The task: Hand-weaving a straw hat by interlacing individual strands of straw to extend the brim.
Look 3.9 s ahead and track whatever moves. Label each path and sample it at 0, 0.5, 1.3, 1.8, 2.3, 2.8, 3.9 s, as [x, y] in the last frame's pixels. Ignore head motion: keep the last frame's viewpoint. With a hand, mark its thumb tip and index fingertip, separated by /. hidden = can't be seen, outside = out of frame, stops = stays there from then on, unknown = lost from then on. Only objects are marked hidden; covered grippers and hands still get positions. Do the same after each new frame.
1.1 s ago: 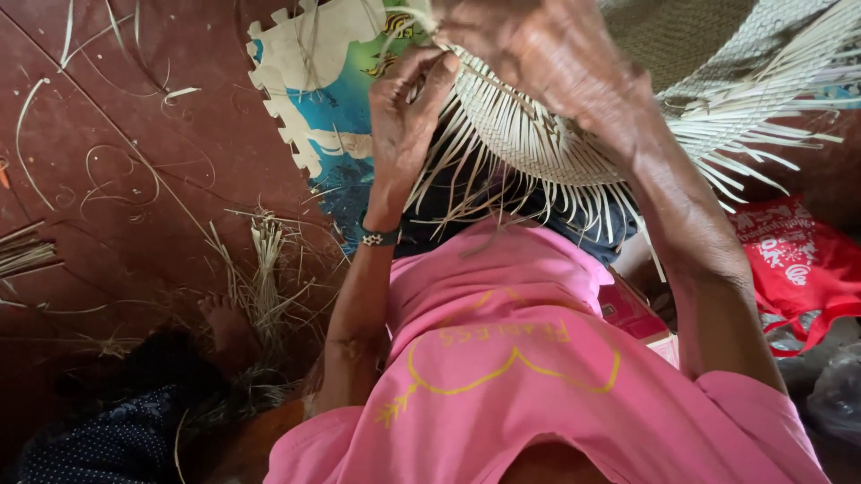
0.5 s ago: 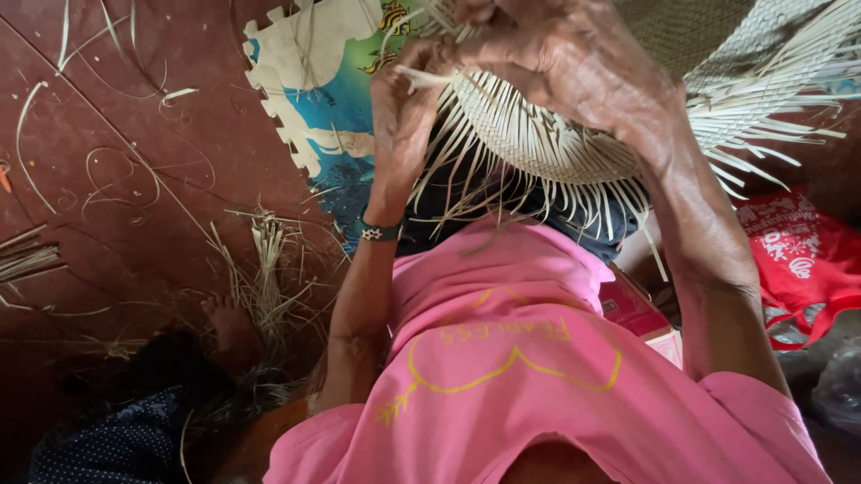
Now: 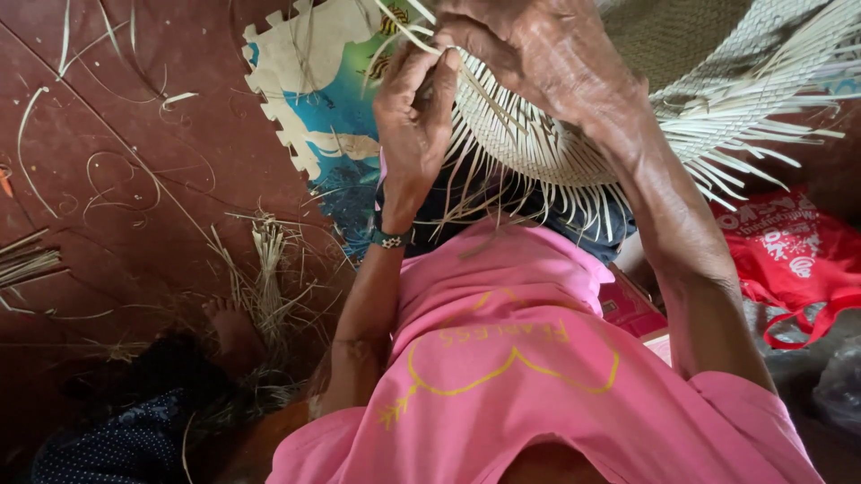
left hand: [459, 64]/[456, 39] [455, 64]/[457, 58] [458, 74]/[443, 71] [433, 68]/[445, 58] [454, 75]/[448, 74] [446, 91]/[449, 73] [455, 68]/[447, 71]
right hand: [452, 38]/[444, 15] [472, 61]/[475, 57] [473, 73]/[438, 36] [463, 110]/[470, 80] [484, 102]/[480, 82] [463, 94]/[481, 80] [484, 62]/[432, 35]

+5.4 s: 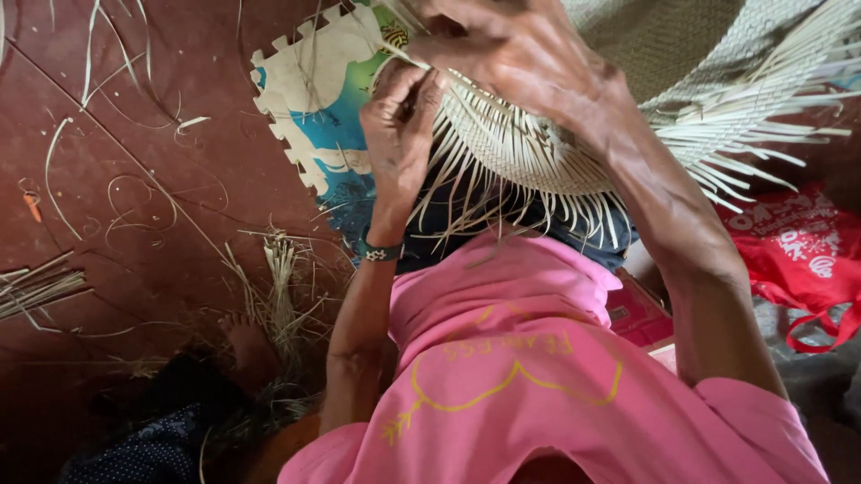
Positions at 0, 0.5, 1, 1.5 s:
partly woven straw hat: [640, 75] [649, 83] [651, 86] [649, 91]
left hand: [443, 82]/[442, 72] [449, 75]/[444, 54] [450, 79]/[443, 76] [444, 74]/[431, 77]
right hand: [457, 50]/[421, 51] [451, 57]/[442, 34] [486, 77]/[448, 42] [463, 87]/[447, 88]

